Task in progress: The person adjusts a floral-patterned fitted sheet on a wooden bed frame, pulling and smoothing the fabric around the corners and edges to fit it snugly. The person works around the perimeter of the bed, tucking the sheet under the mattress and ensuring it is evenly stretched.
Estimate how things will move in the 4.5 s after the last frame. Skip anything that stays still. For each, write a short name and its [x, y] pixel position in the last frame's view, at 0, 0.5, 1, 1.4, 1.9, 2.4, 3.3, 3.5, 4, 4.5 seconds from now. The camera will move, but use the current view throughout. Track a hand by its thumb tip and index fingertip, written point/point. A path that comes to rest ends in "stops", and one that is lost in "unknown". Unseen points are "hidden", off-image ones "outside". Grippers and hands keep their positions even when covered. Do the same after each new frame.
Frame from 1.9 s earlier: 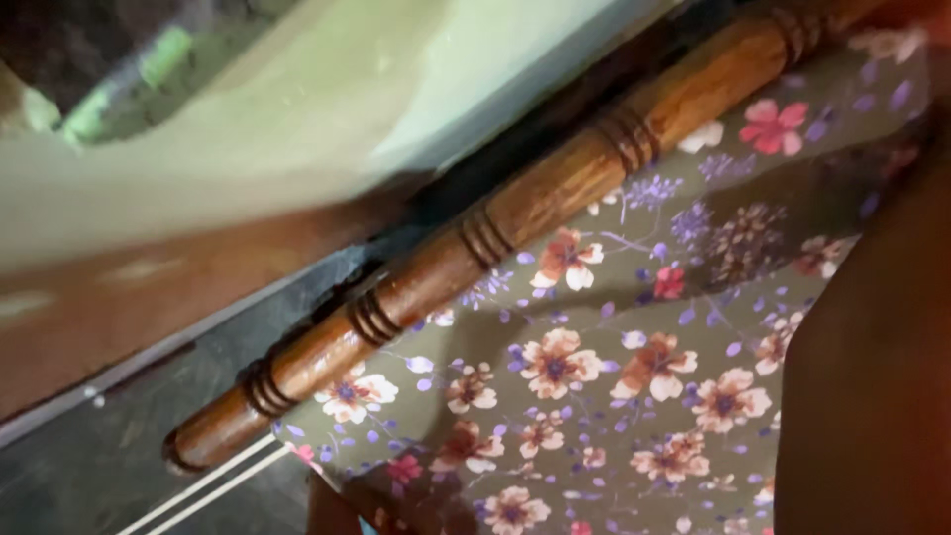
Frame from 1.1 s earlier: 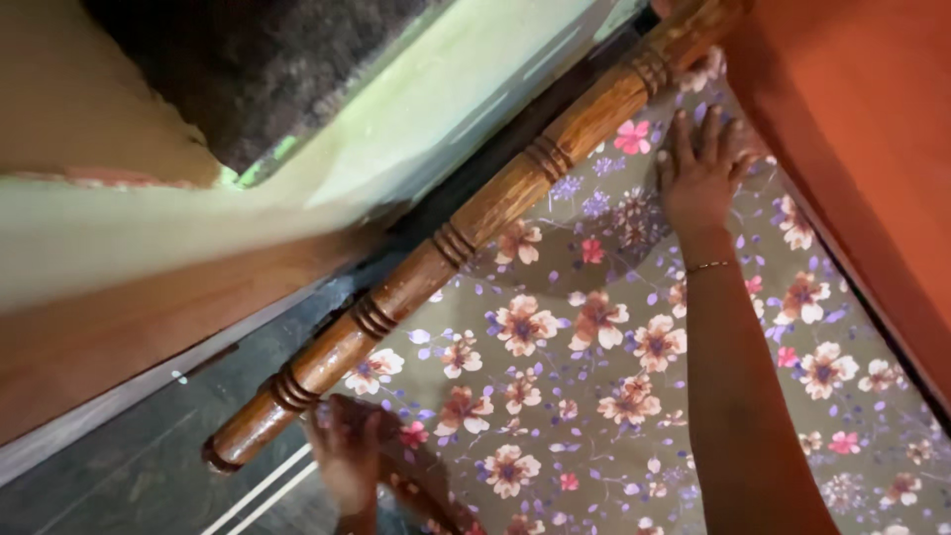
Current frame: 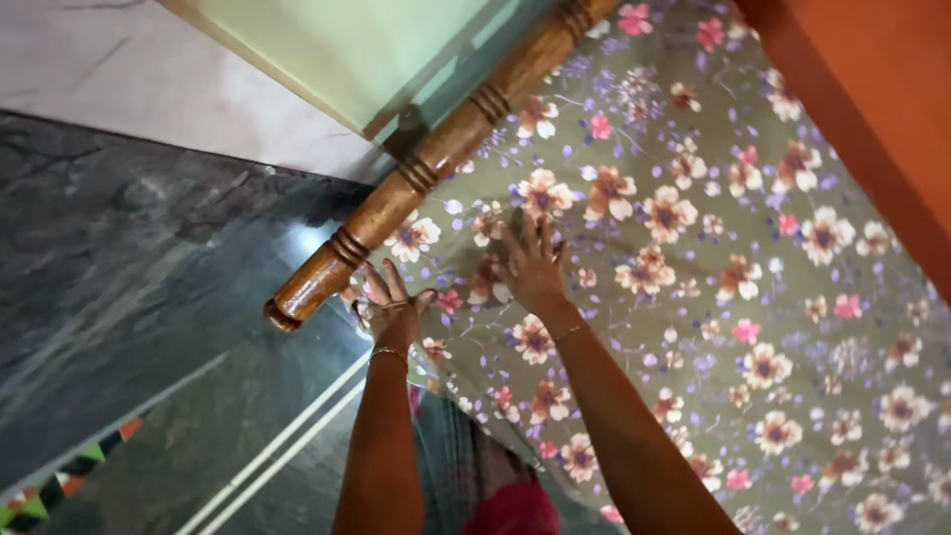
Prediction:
green floral fitted sheet: [684, 282] [697, 397] [744, 522] outside outside outside outside outside outside outside
left hand: [433, 297]/[384, 264] [396, 390]/[373, 347] [487, 516]/[483, 474] outside outside outside outside outside outside outside
right hand: [494, 272]/[504, 229] [487, 437]/[495, 406] outside/[591, 534] outside outside outside outside outside outside outside

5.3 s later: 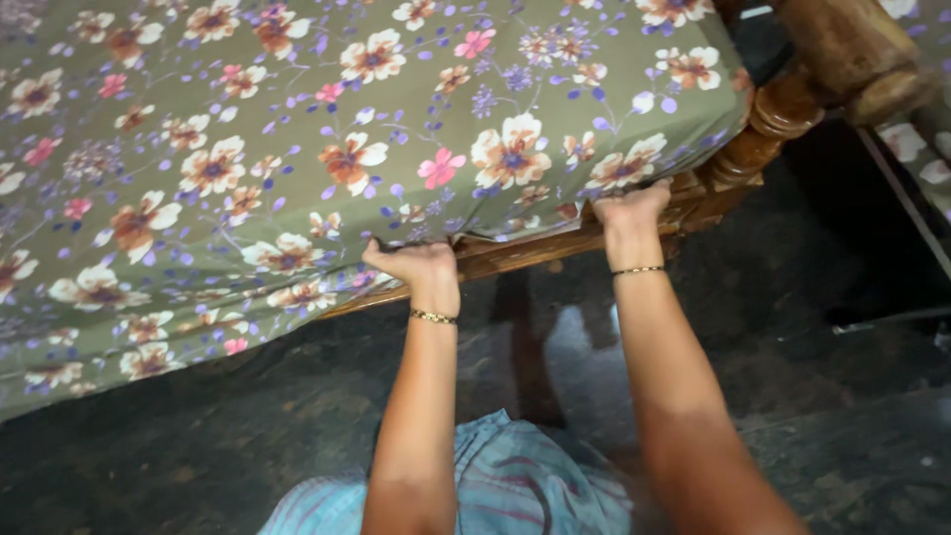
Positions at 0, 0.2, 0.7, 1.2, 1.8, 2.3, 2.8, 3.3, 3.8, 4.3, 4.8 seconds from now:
green floral fitted sheet: [334, 149] [338, 152] [319, 158] [317, 154] [325, 150] [328, 142] [327, 146] [315, 161] [302, 169] stops
left hand: [367, 236]/[383, 204] [364, 239]/[378, 203] [362, 243]/[377, 200] [377, 252]/[418, 251] [373, 231]/[394, 196] [471, 222]/[498, 213] [482, 204]/[492, 180] [489, 206]/[507, 196] [330, 258]/[369, 235] [300, 251]/[325, 216] [302, 248]/[337, 215]
right hand: [668, 170]/[630, 142] [676, 164]/[627, 153] [575, 191]/[521, 188] [565, 192]/[525, 162] [592, 177]/[571, 206] [706, 156]/[653, 149] [673, 164]/[627, 156] [615, 172]/[573, 156] [621, 165]/[578, 147] [610, 174]/[569, 168] [475, 199]/[442, 197]

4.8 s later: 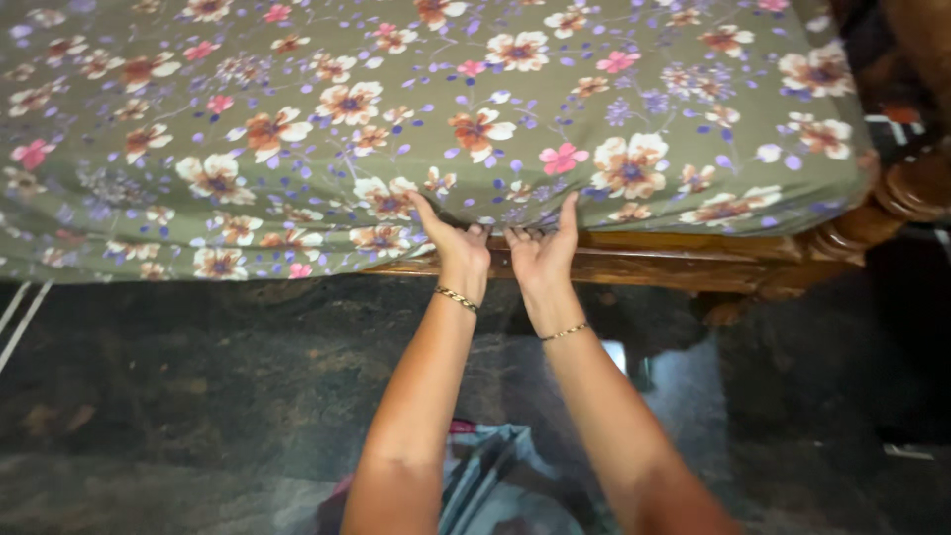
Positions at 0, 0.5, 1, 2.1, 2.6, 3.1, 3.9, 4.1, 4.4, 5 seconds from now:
green floral fitted sheet: [423, 126] [411, 141] [406, 151] [402, 141] [402, 129] [382, 128] [378, 143] [375, 135] [367, 139] [355, 139]
left hand: [408, 195]/[439, 179] [368, 227]/[410, 242] [377, 241]/[392, 240] [324, 197]/[353, 169] [339, 188]/[387, 189] [331, 191]/[369, 170] [341, 189]/[370, 170] [341, 188]/[371, 167] [341, 182]/[380, 170] [329, 204]/[359, 221]
right hand: [580, 195]/[540, 190] [584, 205]/[557, 184] [586, 201]/[560, 179] [577, 191]/[544, 198] [590, 195]/[550, 181] [573, 193]/[535, 189] [493, 204]/[490, 191] [471, 203]/[464, 189] [450, 199]/[444, 185] [436, 205]/[440, 202]

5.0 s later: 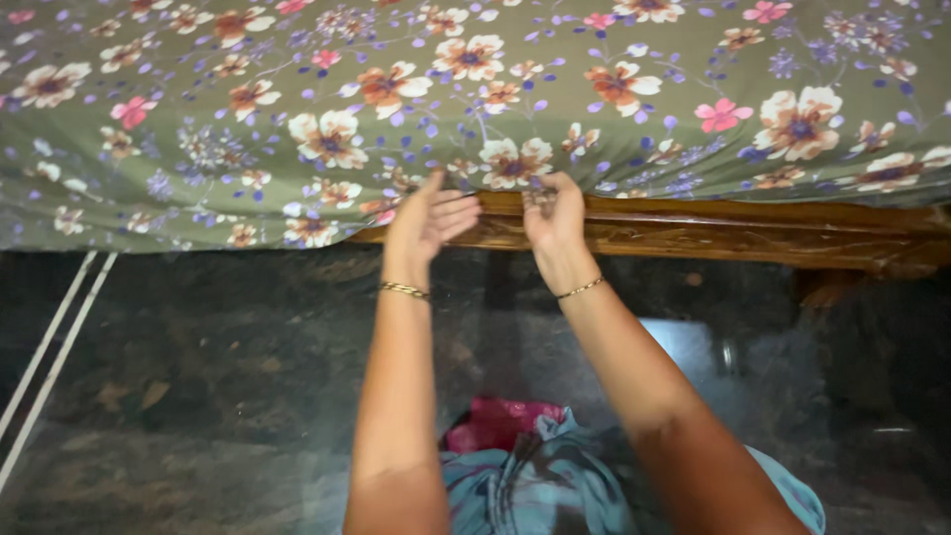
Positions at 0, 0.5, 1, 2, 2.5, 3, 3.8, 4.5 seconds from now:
green floral fitted sheet: [468, 104] [411, 116] [363, 114] [342, 62] [366, 61] [370, 65] [327, 87] [341, 84]
left hand: [442, 173]/[460, 194] [401, 193]/[409, 196] [352, 189]/[369, 192] [288, 163]/[344, 162] [290, 167]/[358, 175] [310, 165]/[353, 177] [266, 160]/[316, 148] [254, 202]/[281, 213]
right hand: [546, 178]/[549, 175] [547, 169]/[543, 160] [487, 181]/[478, 176] [452, 189]/[460, 186] [419, 183]/[420, 193] [421, 182]/[421, 190] [396, 186]/[388, 183] [364, 180]/[363, 167]

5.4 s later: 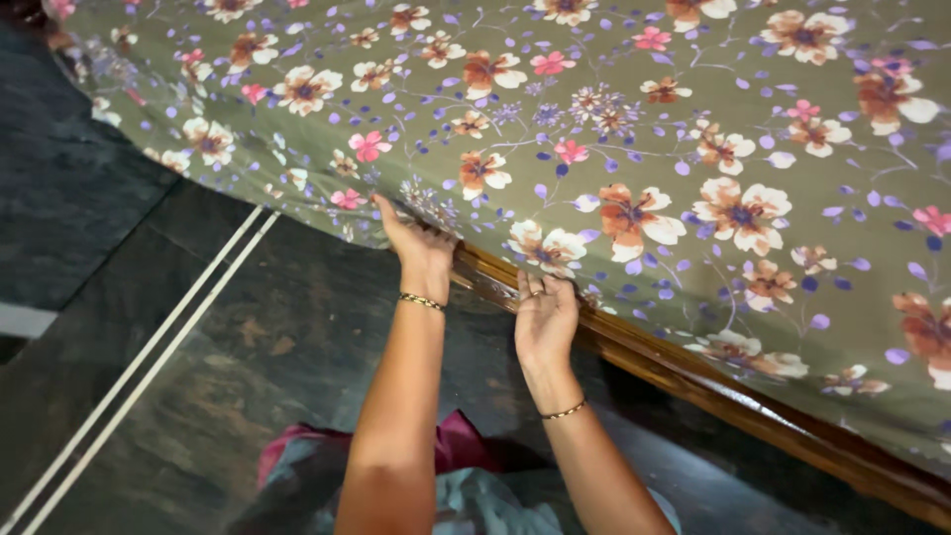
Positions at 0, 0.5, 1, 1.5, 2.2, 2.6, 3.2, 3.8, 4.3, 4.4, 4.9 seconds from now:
green floral fitted sheet: [565, 156] [519, 142] [424, 122] [337, 103] [339, 105] [329, 108] [344, 94] [323, 93] [322, 94] [328, 98] [313, 93]
left hand: [373, 194]/[420, 192] [370, 173]/[427, 179] [381, 201]/[371, 222] [348, 215]/[355, 235] [334, 187]/[354, 192] [272, 171]/[334, 196] [294, 157]/[350, 193] [256, 139]/[312, 124] [260, 128]/[320, 119] [269, 126]/[332, 133] [231, 152]/[263, 159]
right hand: [551, 279]/[553, 265] [491, 258]/[483, 248] [477, 249]/[473, 245] [435, 231]/[435, 215] [428, 198]/[440, 194] [440, 202]/[447, 168] [404, 192]/[423, 165] [394, 191]/[425, 174] [323, 172]/[327, 166] [325, 171]/[329, 167] [297, 185]/[303, 182]

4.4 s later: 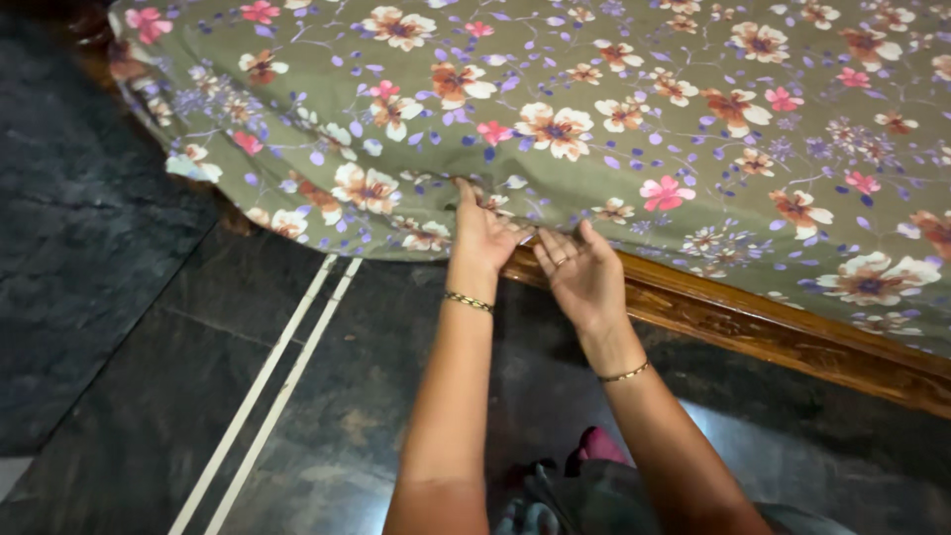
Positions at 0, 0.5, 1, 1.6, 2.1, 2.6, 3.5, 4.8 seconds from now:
green floral fitted sheet: [557, 141] [546, 136] [538, 145] [557, 126] [585, 125] [579, 120] [407, 70] [424, 64]
left hand: [455, 175]/[508, 180] [403, 209]/[417, 214] [401, 225]/[409, 229] [421, 234]/[419, 230] [387, 144]/[371, 150] [327, 166]/[294, 171] [233, 143]/[196, 116] [171, 100]/[213, 89]
right hand: [588, 224]/[565, 218] [529, 242]/[519, 238] [453, 241]/[454, 213] [444, 239]/[436, 219] [432, 217]/[431, 185] [413, 229]/[410, 196] [293, 194]/[289, 176] [326, 192]/[326, 165]

